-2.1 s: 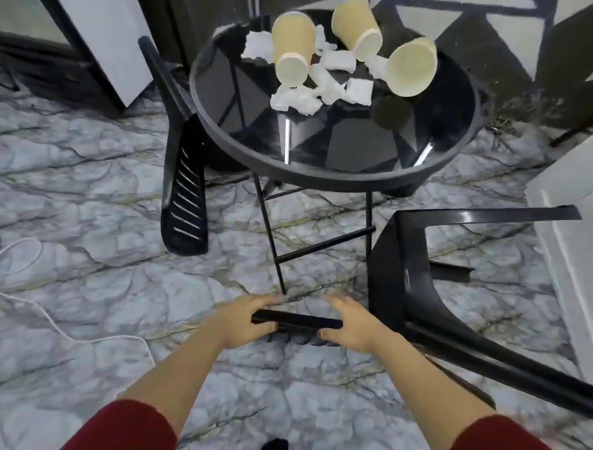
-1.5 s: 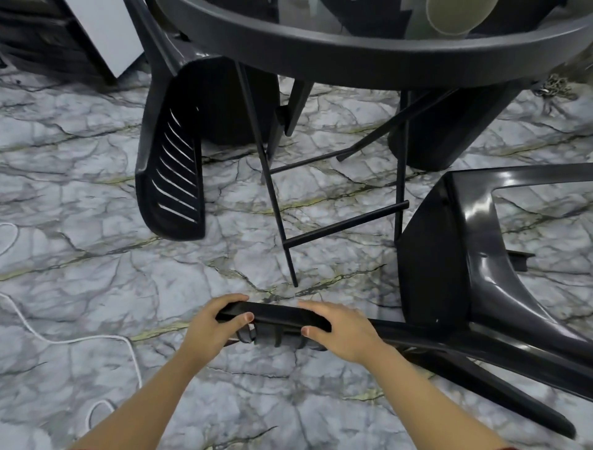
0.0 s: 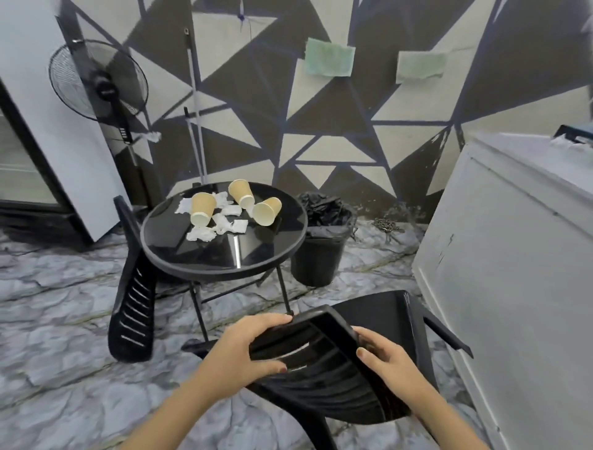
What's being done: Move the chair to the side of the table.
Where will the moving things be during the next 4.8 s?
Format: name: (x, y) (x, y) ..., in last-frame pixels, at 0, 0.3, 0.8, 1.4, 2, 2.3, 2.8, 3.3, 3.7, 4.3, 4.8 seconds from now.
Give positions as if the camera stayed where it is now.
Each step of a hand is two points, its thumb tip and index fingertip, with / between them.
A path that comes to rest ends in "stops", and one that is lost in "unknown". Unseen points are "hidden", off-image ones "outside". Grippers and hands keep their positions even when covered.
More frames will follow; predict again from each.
black plastic chair: (347, 357) (381, 383) (452, 415) (514, 416) (509, 388) (498, 346) (463, 293) (422, 323) (419, 325) (398, 292) (361, 248)
left hand: (293, 369)/(298, 320) (369, 397)/(369, 328) (403, 422)/(414, 360) (454, 379)/(449, 355) (462, 307)/(449, 296) (449, 267)/(442, 258) (377, 243)/(384, 237) (333, 308)/(322, 303) (297, 317)/(305, 309) (281, 286)/(278, 278) (265, 253)/(264, 250)
right hand: (351, 350)/(345, 329) (368, 337)/(368, 299) (528, 376)/(534, 349) outside outside outside (531, 244)/(535, 241) (430, 270)/(440, 261) (417, 253)/(416, 247) (402, 227)/(400, 229) (384, 199)/(375, 205)

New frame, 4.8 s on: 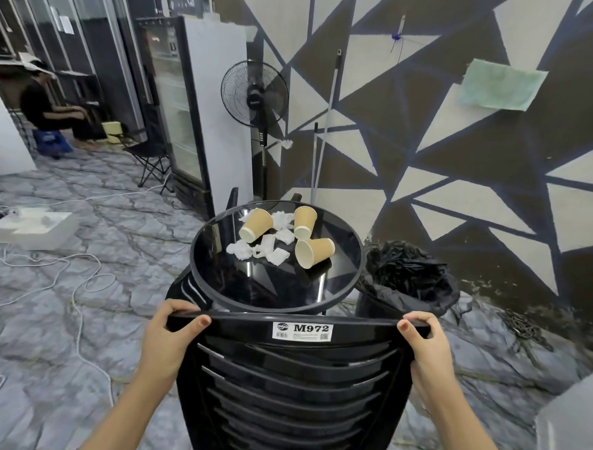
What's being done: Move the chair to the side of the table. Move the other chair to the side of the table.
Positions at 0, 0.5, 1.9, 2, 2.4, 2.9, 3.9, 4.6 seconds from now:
black plastic chair: (292, 390) (321, 378) (336, 393) (335, 395) (326, 410) (323, 418) (325, 409) (325, 409)
left hand: (205, 315)/(197, 311) (268, 338)/(251, 328) (294, 375)/(266, 361) (301, 378)/(267, 360) (289, 411)/(257, 384) (271, 425)/(251, 400) outside/(170, 448) outside
right hand: (399, 326)/(401, 320) (416, 295)/(423, 293) (455, 338)/(445, 324) (450, 348)/(449, 331) (438, 373)/(450, 358) (449, 391)/(444, 365) (303, 425)/(290, 365) outside

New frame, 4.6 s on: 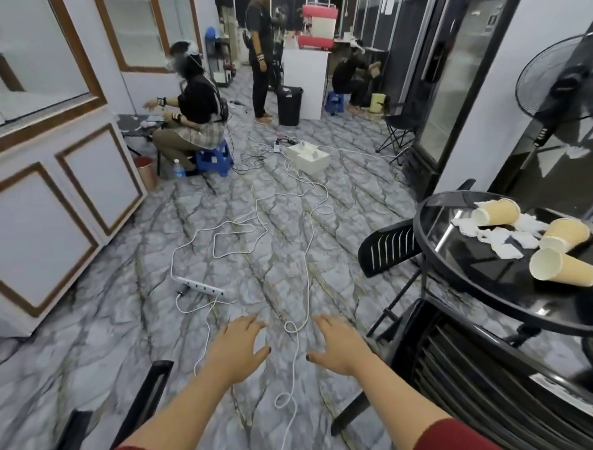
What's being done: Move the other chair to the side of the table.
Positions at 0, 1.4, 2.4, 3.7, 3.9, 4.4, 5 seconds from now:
black plastic chair: (398, 246) (398, 246) (398, 246) (398, 246) (398, 246) (398, 246) (445, 231)
left hand: (271, 341)/(265, 318) (306, 185)/(304, 182) (350, 146)/(351, 146) (426, 158)/(432, 164) (430, 164)/(437, 170) (429, 192)/(434, 200) (410, 216)/(414, 228)
right hand: (304, 352)/(313, 310) (323, 194)/(332, 185) (359, 155)/(369, 154) (421, 165)/(432, 173) (423, 170)/(434, 179) (419, 190)/(420, 206) (406, 222)/(410, 228)

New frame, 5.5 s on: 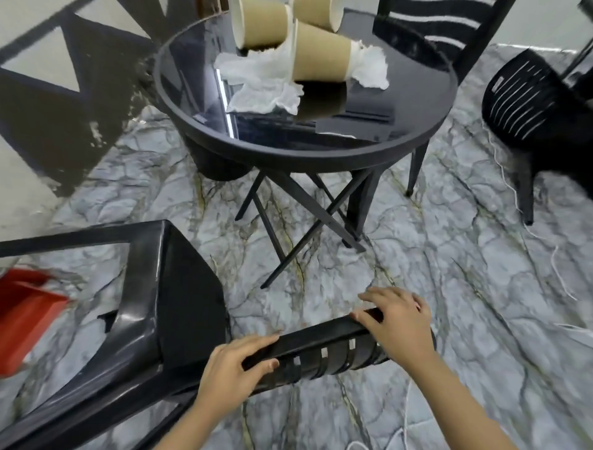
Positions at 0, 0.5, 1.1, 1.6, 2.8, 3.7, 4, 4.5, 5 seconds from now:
black plastic chair: (181, 339) (180, 377) outside outside outside outside outside outside (97, 442)
left hand: (284, 363)/(283, 333) (258, 449)/(255, 395) unknown
right hand: (351, 306)/(355, 290) (409, 330)/(421, 306) unknown

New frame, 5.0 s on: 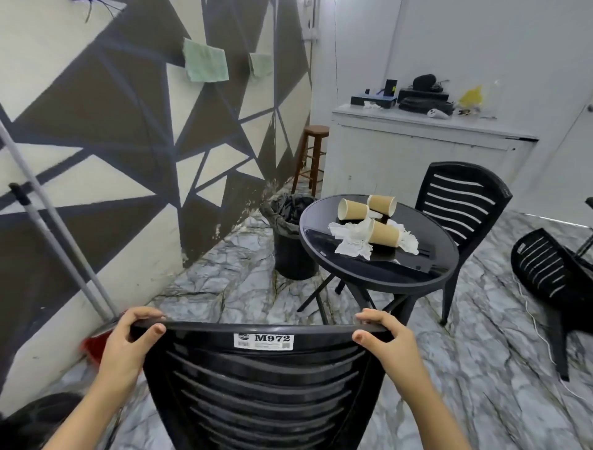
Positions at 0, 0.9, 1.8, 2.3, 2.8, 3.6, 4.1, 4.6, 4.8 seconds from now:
black plastic chair: (264, 394) (298, 377) (324, 353) (315, 370) (316, 353) (298, 335) (300, 341) stops
left hand: (171, 321)/(165, 319) (213, 243)/(211, 241) (261, 196)/(271, 201) (255, 199)/(271, 208) (254, 191)/(265, 195) (233, 190)/(246, 194) (223, 202)/(238, 205) (219, 204)/(235, 206) (216, 207)/(232, 209)
right hand: (354, 338)/(353, 316) (310, 321)/(338, 323) (296, 258)/(324, 277) (278, 259)/(301, 277) (288, 247)/(310, 260) (264, 247)/(281, 252) (266, 274)/(274, 268) (255, 281)/(260, 273) (257, 284)/(260, 273)

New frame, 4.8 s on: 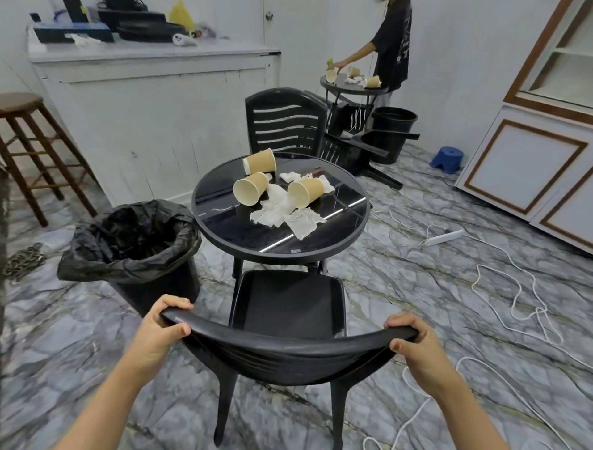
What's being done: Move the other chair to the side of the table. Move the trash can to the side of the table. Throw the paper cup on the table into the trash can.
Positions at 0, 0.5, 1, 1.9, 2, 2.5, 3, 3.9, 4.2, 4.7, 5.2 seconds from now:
black plastic chair: (287, 343) (289, 341) (266, 299) (266, 299) (266, 299) (266, 299) (266, 299) hidden hidden hidden hidden
left hand: (189, 337)/(190, 311) (193, 331)/(192, 301) (170, 381)/(150, 351) outside outside outside outside (91, 213)/(95, 201) (124, 185)/(131, 175) (191, 169)/(201, 159) (245, 159)/(253, 147)
right hand: (387, 344)/(391, 330) (394, 351)/(385, 327) (207, 417)/(179, 388) outside/(147, 434) outside/(134, 434) (40, 411)/(44, 374) (43, 332)/(60, 304) (110, 210)/(125, 200) (135, 185)/(153, 177) (202, 164)/(221, 156) (246, 164)/(265, 157)

